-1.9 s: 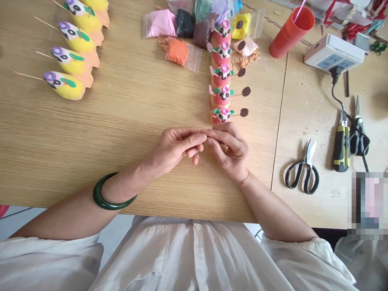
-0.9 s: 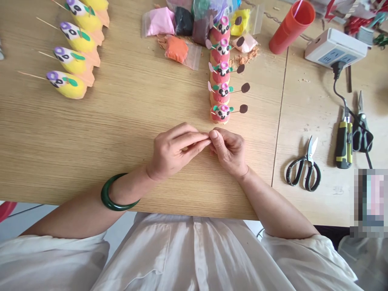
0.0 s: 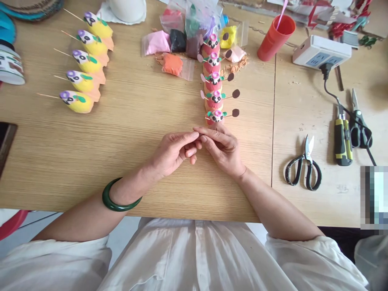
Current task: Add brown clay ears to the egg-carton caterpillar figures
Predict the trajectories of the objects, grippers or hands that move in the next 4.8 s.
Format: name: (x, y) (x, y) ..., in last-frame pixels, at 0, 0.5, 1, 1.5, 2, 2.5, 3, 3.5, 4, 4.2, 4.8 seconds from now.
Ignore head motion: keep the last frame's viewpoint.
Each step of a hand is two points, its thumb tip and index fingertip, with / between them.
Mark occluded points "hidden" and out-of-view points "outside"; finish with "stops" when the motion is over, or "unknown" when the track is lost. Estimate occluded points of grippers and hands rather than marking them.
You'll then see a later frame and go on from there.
left hand: (204, 135)/(199, 145) (205, 138)/(198, 143) (195, 128)/(198, 131) (205, 141)/(205, 139) (202, 133)/(201, 141) (203, 136)/(198, 142) (203, 135)/(199, 141) (201, 131)/(197, 143) (201, 138)/(201, 139) (199, 136)/(199, 137) (196, 133)/(197, 137)
right hand: (201, 138)/(192, 131) (204, 137)/(197, 132) (198, 140)/(204, 140) (203, 135)/(206, 153) (201, 138)/(199, 134) (200, 138)/(197, 134) (199, 137)/(195, 134) (200, 137)/(196, 135) (202, 136)/(197, 127) (204, 134)/(199, 127) (203, 135)/(198, 130)

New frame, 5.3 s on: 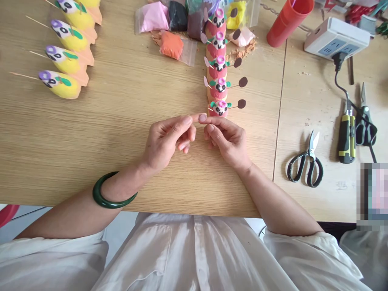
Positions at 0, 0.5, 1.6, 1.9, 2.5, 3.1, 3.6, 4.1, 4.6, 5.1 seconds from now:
small brown clay piece: (202, 119) (209, 124) (203, 128) (203, 128) (201, 128) (201, 129) (202, 127) (201, 126) (203, 126) (201, 129)
left hand: (196, 117)/(203, 128) (200, 132)/(211, 122) (200, 129)/(203, 128) (202, 132)/(203, 129) (205, 133)/(203, 132) (202, 133)/(201, 136) (203, 130)/(203, 132) (197, 127)/(200, 130) (201, 127)/(203, 122) (198, 127)/(198, 134)
right hand: (207, 125)/(199, 122) (209, 125)/(206, 132) (203, 129)/(207, 130) (205, 128)/(208, 129) (203, 130)/(202, 132) (203, 130)/(201, 132) (203, 128)/(205, 130) (201, 131)/(205, 131) (201, 130)/(205, 134) (196, 136)/(197, 133)

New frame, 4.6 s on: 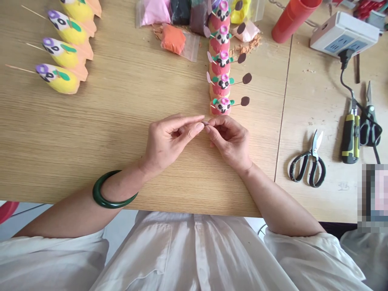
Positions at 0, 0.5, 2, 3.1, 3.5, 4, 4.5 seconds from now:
left hand: (202, 124)/(205, 120) (199, 124)/(199, 131) (201, 127)/(203, 128) (205, 130)/(200, 137) (203, 122)/(202, 134) (208, 132)/(203, 139) (201, 125)/(200, 131)
right hand: (203, 127)/(207, 131) (198, 134)/(199, 130) (204, 125)/(206, 128) (205, 127)/(204, 128) (208, 122)/(209, 129) (203, 127)/(206, 132) (208, 122)/(206, 124)

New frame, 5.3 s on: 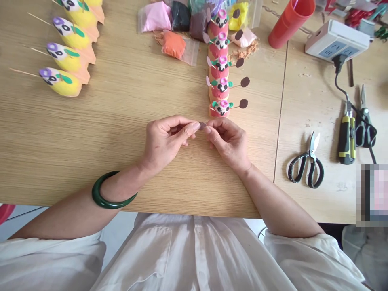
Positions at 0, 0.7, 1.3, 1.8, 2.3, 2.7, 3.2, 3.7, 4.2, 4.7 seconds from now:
small brown clay piece: (202, 125) (203, 128) (202, 127) (202, 126) (202, 128) (194, 110) (210, 107) (212, 107) stops
left hand: (198, 125)/(198, 129) (198, 125)/(200, 130) (198, 122)/(199, 128) (201, 124)/(200, 127) (202, 128)/(200, 129) (193, 109)/(194, 111) (207, 104)/(208, 106) (209, 104)/(212, 107) (209, 107)/(215, 106) (210, 103)/(216, 104)
right hand: (205, 127)/(206, 131) (199, 134)/(201, 136) (200, 133)/(202, 134) (200, 131)/(201, 134) (200, 131)/(200, 136) (205, 129)/(202, 137) (207, 129)/(204, 136) (208, 130)/(203, 134) (208, 130)/(204, 135) (213, 127)/(205, 123)

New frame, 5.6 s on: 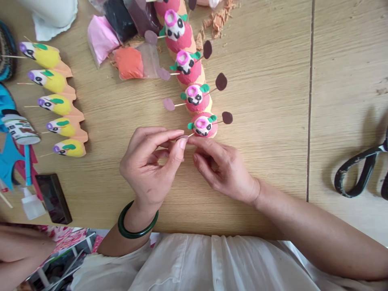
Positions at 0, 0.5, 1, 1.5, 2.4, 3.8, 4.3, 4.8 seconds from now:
small brown clay piece: (182, 138) (181, 137) (177, 139) (163, 134) stops
left hand: (185, 142)/(183, 133) (184, 140)/(185, 136) (180, 136)/(185, 136) (161, 128)/(173, 133) (164, 128)/(171, 138) (153, 119)/(159, 114) (152, 123)/(146, 107) (175, 144)/(154, 96)
right hand: (197, 156)/(180, 144) (197, 157)/(181, 152) (196, 157)/(183, 158) (196, 157)/(184, 158) (196, 157)/(185, 158) stops

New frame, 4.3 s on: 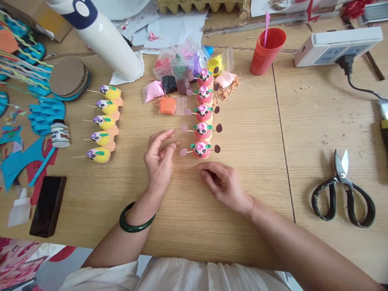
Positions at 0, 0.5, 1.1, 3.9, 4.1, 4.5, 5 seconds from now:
pink egg-carton caterpillar: (204, 113) (204, 113) (204, 113) hidden (67, 154) (99, 133) (102, 130)
yellow egg-carton caterpillar: (107, 122) (107, 122) (107, 122) (130, 156) (156, 157) (169, 155) (169, 161)
left hand: (174, 143)/(173, 132) (185, 162)/(180, 126) (205, 148)/(194, 143) unknown
right hand: (204, 172)/(195, 172) (203, 171)/(196, 172) (206, 172)/(200, 171) (147, 184)/(141, 186) (174, 190)/(173, 189) (192, 190)/(189, 182) (189, 196)/(186, 185)

